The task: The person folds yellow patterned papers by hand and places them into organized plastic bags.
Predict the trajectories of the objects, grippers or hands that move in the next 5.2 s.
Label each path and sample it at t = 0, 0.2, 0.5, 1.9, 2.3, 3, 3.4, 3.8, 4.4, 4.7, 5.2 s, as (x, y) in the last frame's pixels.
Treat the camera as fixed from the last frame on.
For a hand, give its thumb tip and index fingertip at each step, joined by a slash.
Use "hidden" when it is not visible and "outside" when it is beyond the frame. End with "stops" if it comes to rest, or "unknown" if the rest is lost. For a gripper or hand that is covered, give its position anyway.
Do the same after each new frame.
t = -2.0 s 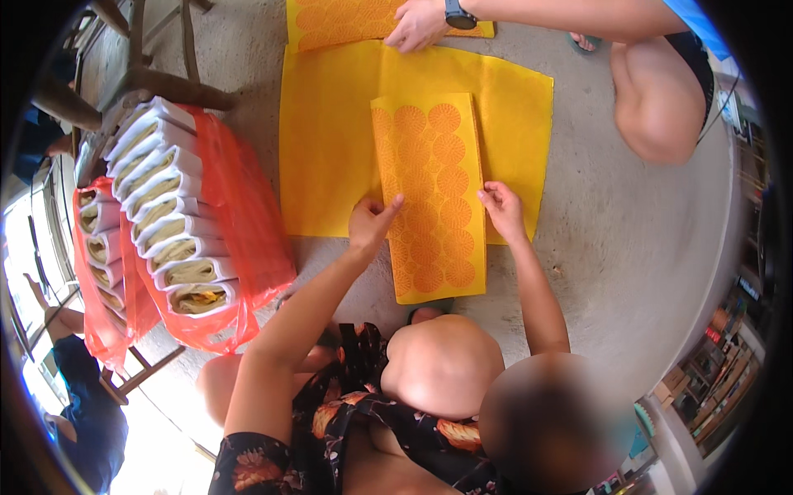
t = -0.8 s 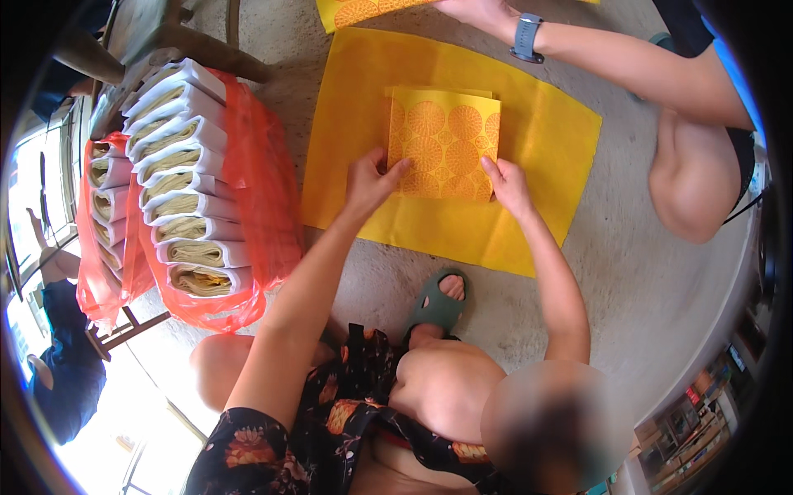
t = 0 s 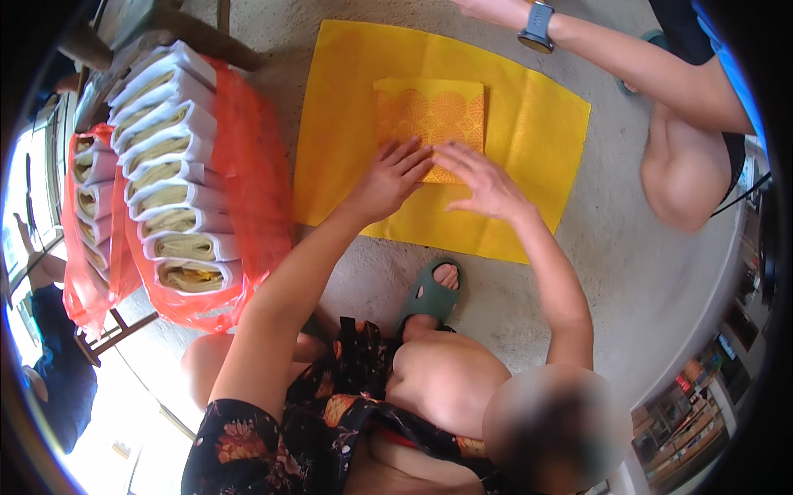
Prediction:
yellow patterned paper: (430, 129) (433, 135) (433, 122) (357, 114) (187, 254) (192, 190) (204, 204) (191, 214) (182, 236) (168, 270) (189, 268)
left hand: (420, 187)/(429, 159) (410, 161)/(407, 144) (401, 137)/(391, 103) (326, 145)/(338, 137) (115, 271)/(140, 220) (162, 300)/(163, 282) (198, 289)/(176, 258) (197, 295)/(183, 279) (184, 286)/(183, 274) (182, 291)/(186, 275) (193, 302)/(185, 278)
right hand: (451, 169)/(449, 152) (459, 162)/(456, 147) (459, 124)/(463, 121) (357, 149)/(336, 146) (181, 196)/(152, 195) (189, 215)/(184, 154) (215, 222)/(197, 164) (206, 226)/(177, 182) (197, 245)/(165, 207) (189, 265)/(148, 252) (188, 265)/(183, 256)

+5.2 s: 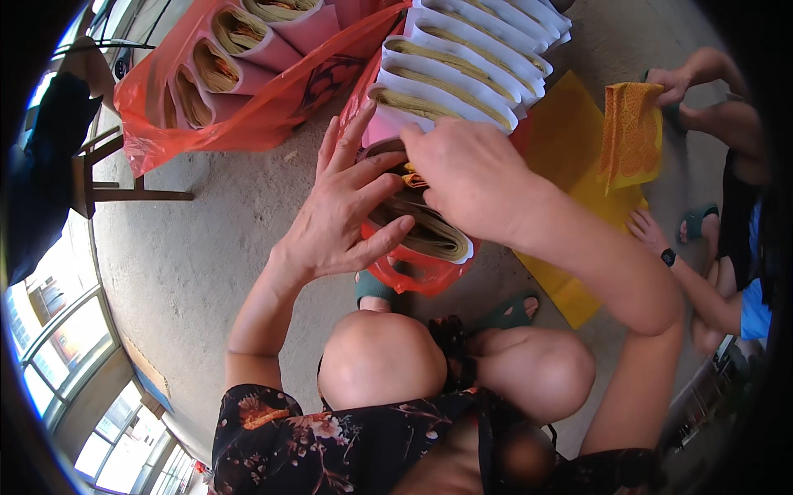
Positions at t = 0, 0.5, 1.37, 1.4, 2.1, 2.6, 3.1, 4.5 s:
yellow patterned paper: (414, 178) (423, 177) (440, 175) stops
yellow patterned paper: (632, 134) (632, 134) (599, 204) (591, 205) (560, 224) (552, 226) (594, 206) (580, 117)
left hand: (410, 217)/(398, 184) (390, 194)/(382, 182) (585, 214)/(583, 212) (577, 215)/(575, 211) (557, 224)/(539, 208) (552, 205)/(561, 174) (617, 210)/(606, 214) (449, 157)/(415, 114)
right hand: (428, 176)/(426, 163) (385, 173)/(392, 174) (586, 249)/(596, 230) (583, 250)/(590, 231) (564, 259)/(557, 258) (568, 253)/(561, 257) (620, 244)/(612, 214) (595, 130)/(591, 110)

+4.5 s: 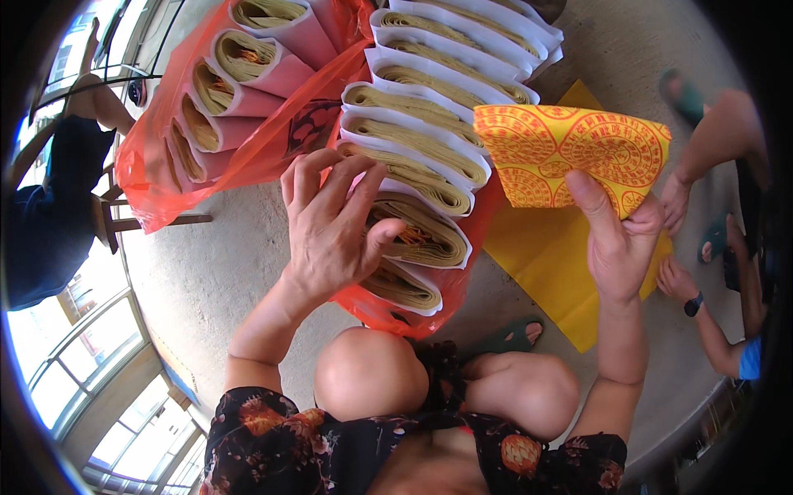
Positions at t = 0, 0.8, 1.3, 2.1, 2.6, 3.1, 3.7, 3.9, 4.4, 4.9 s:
yellow patterned paper: (570, 155) (544, 176) (467, 150) (373, 215) (401, 198) (392, 191) (375, 202) (402, 210) (404, 207) (407, 204)
left hand: (408, 220)/(377, 172) (400, 254)/(361, 198) (398, 237)/(387, 203) (383, 277)/(386, 223) (393, 283)/(381, 218) (400, 287)/(384, 217) (395, 290)/(387, 222) (400, 298)/(400, 231) (393, 285)/(385, 221) (391, 223)/(380, 168)
right hand: (576, 183)/(574, 156) (542, 201)/(552, 173) (474, 176)/(480, 152) (423, 223)/(394, 195) (451, 211)/(446, 196) (442, 204)/(443, 196) (411, 218)/(427, 223) (411, 217)/(429, 227) (414, 211)/(423, 225) (666, 211)/(646, 181)

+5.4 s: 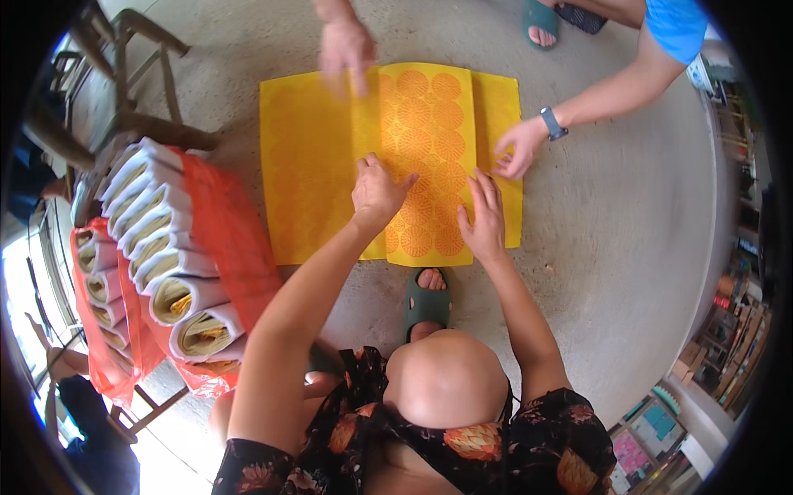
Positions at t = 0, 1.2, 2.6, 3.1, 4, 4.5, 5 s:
yellow patterned paper: (428, 165) (412, 152) (420, 126) (429, 110) (178, 324) (120, 238) (134, 221)
left hand: (415, 177)/(373, 161) (367, 179)/(360, 167) (402, 156)/(409, 144) (416, 125)/(410, 104) (219, 318)/(200, 303) (175, 282)/(147, 277) (192, 295)/(150, 272)
right hand: (464, 206)/(473, 178) (444, 174)/(448, 186) (439, 165)/(440, 143) (485, 106)/(473, 100) (267, 253)/(247, 228) (172, 205)/(169, 181) (174, 213)/(171, 184)

